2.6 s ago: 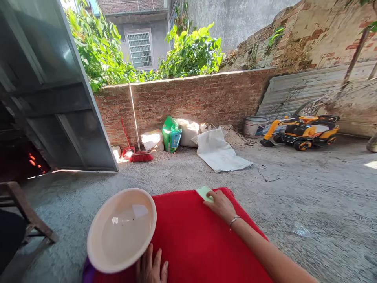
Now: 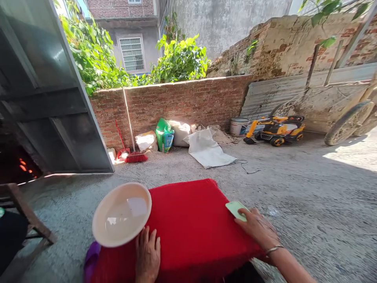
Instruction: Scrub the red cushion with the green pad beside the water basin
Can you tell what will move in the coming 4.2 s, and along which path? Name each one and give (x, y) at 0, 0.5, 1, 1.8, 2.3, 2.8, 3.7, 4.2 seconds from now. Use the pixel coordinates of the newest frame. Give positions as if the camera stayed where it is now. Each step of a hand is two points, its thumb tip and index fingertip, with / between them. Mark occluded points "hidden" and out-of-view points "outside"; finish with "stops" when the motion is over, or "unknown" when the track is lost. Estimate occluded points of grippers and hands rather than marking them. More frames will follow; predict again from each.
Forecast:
light green scrub pad: (238, 211) (181, 252) (214, 237) (173, 216) (181, 222) (192, 230) (218, 248) outside
left hand: (153, 238)/(155, 230) (143, 241)/(147, 234) (132, 251)/(135, 244) (132, 250)/(136, 245) (135, 247)/(139, 244) (137, 246)/(141, 242) (169, 259)/(170, 239) outside/(195, 258)
right hand: (238, 216)/(236, 214) (188, 272)/(181, 258) (216, 246)/(213, 240) (177, 224)/(174, 220) (185, 231)/(180, 225) (199, 239)/(191, 233) (231, 268)/(219, 253) outside

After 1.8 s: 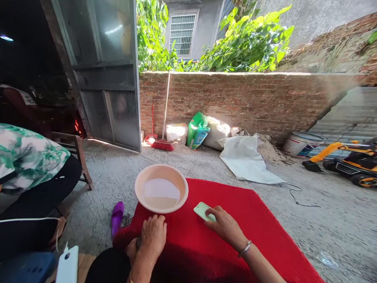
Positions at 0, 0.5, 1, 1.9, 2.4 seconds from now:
light green scrub pad: (205, 212) (215, 221) (227, 234) (261, 266) outside
left hand: (162, 223)/(164, 221) (164, 222)/(166, 221) (166, 222)/(169, 220) (196, 248)/(199, 231) outside/(223, 260)
right hand: (209, 221)/(205, 216) (219, 232)/(212, 223) (235, 246)/(224, 236) outside/(261, 271) outside

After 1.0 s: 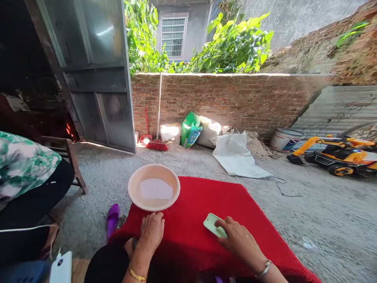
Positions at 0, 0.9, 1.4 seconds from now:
light green scrub pad: (216, 226) (246, 252) (222, 276)
left hand: (160, 219)/(162, 218) (188, 241)/(191, 225) (210, 279)/(213, 251)
right hand: (223, 236)/(214, 228) (259, 274)/(246, 256) outside/(220, 278)

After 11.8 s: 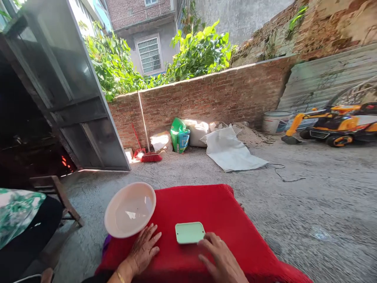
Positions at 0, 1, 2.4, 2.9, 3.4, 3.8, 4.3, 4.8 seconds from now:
light green scrub pad: (190, 233) (194, 238) hidden (176, 214) (201, 208) (197, 205) (175, 202) (222, 196)
left hand: (154, 245)/(162, 233) (153, 242)/(159, 232) (161, 241)/(163, 230) (166, 242)/(167, 230) (175, 238)/(173, 225) (175, 239)/(173, 225) (176, 239)/(174, 225) (180, 239)/(176, 225)

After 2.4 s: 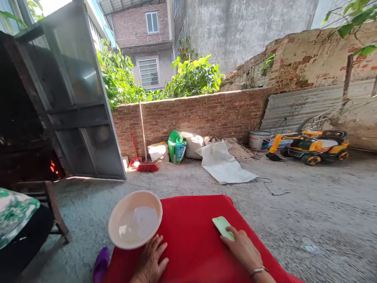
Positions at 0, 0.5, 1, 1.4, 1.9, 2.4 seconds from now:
light green scrub pad: hidden (179, 225) (204, 218) (200, 215) (178, 213) (223, 206)
left hand: (162, 257)/(165, 244) (168, 258)/(169, 244) (178, 253)/(175, 238) (179, 253)/(176, 238) (179, 253)/(176, 238) (183, 253)/(178, 238)

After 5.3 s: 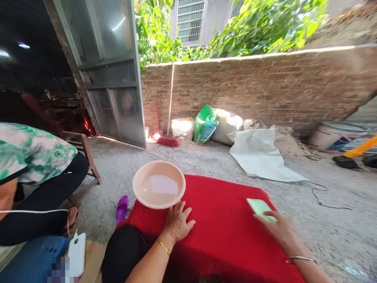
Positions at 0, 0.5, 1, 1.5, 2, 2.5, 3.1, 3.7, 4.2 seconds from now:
light green scrub pad: (262, 210) (216, 203) (266, 226) (291, 243) (209, 196) (306, 229) outside (229, 248) (299, 281)
left hand: (194, 220)/(191, 209) (192, 220)/(191, 208) (189, 218)/(189, 209) (184, 216)/(187, 209) (181, 216)/(185, 209) (184, 216)/(187, 209) (187, 215)/(187, 207) (184, 213)/(186, 207) (184, 213)/(186, 208)
right hand: (258, 211)/(261, 214) (217, 212)/(218, 209) (261, 231)/(261, 232) (284, 246)/(287, 247) (210, 206)/(211, 201) (296, 229)/(300, 231) outside (222, 264)/(222, 255) outside

